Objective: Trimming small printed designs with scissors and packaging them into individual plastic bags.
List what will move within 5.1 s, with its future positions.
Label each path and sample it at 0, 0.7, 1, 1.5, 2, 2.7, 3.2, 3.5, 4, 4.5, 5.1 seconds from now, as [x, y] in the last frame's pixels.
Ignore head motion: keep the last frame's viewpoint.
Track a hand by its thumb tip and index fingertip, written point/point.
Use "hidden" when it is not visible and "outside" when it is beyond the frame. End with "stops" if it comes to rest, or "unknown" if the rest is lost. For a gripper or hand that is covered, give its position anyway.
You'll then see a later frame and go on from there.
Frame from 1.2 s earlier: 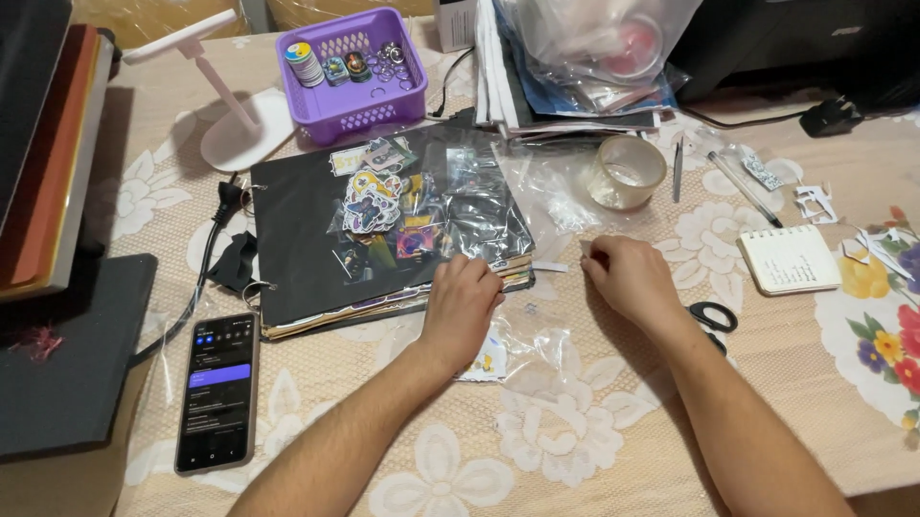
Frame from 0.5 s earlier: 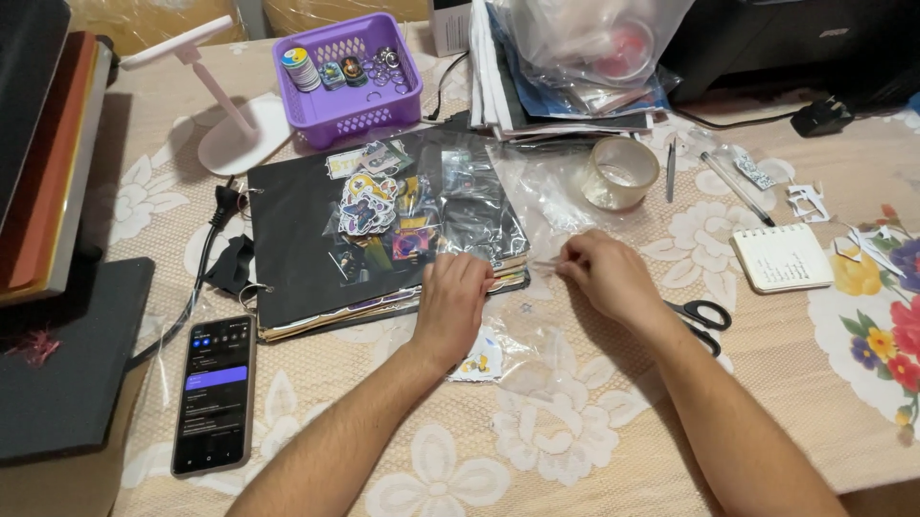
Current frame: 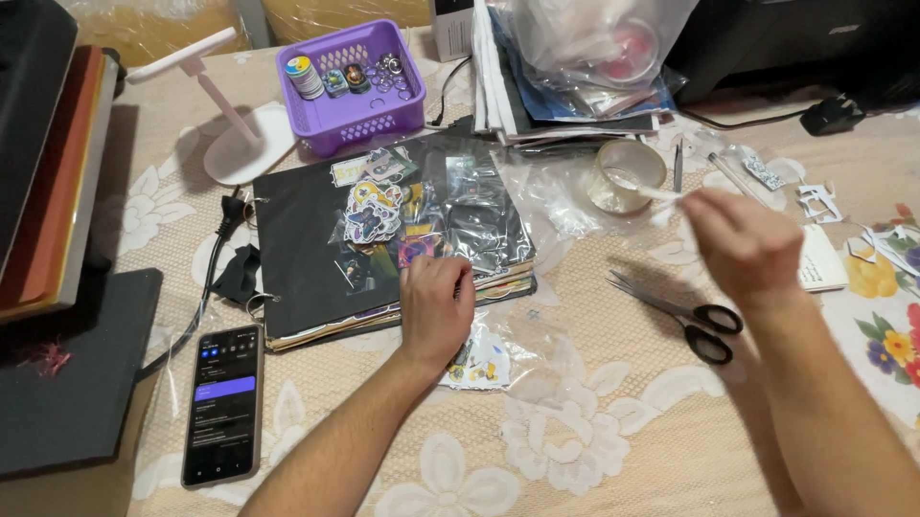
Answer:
thin white paper sliver: [345, 274] [345, 274] [345, 274] [345, 274] [347, 278] [418, 270] [480, 262] [524, 257] hidden hidden hidden
clear plastic bag of white and yellow stickers: [503, 362] [503, 362] [503, 362] [503, 362] [503, 362] [503, 362] [503, 362] [503, 362] [503, 362] [503, 362] [483, 357]
left hand: [466, 272]/[470, 275] [452, 272]/[464, 256] [454, 273]/[464, 257] [453, 271]/[467, 256] [343, 284]/[343, 270] [428, 289]/[432, 265] [476, 252]/[478, 250] [519, 243]/[510, 239] [452, 294]/[448, 272] [455, 301]/[452, 274] [472, 328]/[467, 314]
right hand: [690, 202]/[685, 204] [567, 258]/[563, 245] [480, 275]/[484, 260] [492, 274]/[491, 270] [509, 313]/[510, 304] [510, 296]/[503, 292] [510, 261]/[507, 235] [528, 245]/[521, 236] [807, 210]/[815, 212] [564, 277]/[547, 265] [516, 335]/[527, 313]

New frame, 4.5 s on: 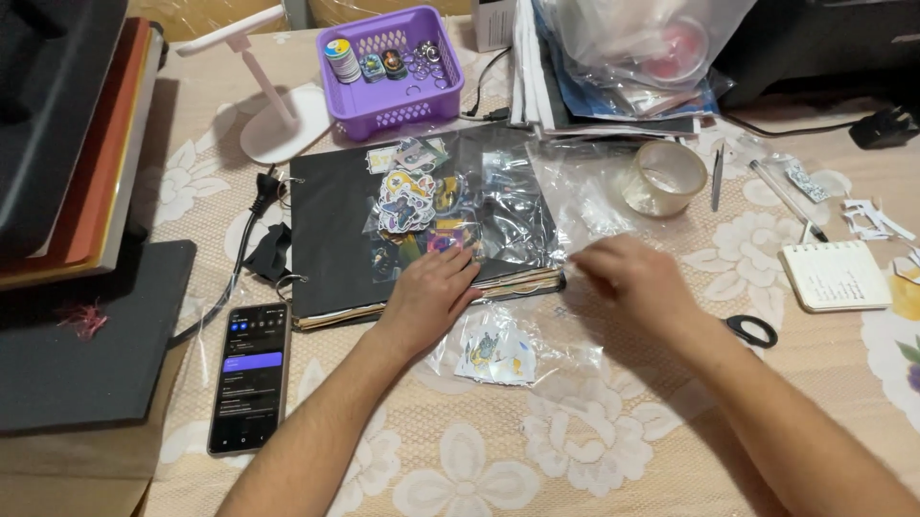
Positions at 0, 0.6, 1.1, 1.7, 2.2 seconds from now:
left hand: [483, 293]/[481, 266] [500, 320]/[495, 305] [537, 378]/[522, 308] [542, 382]/[520, 299] [504, 343]/[500, 323]
right hand: [595, 276]/[579, 262] [544, 330]/[555, 309] [599, 356]/[587, 351] [559, 337]/[566, 291] [591, 255]/[577, 263]

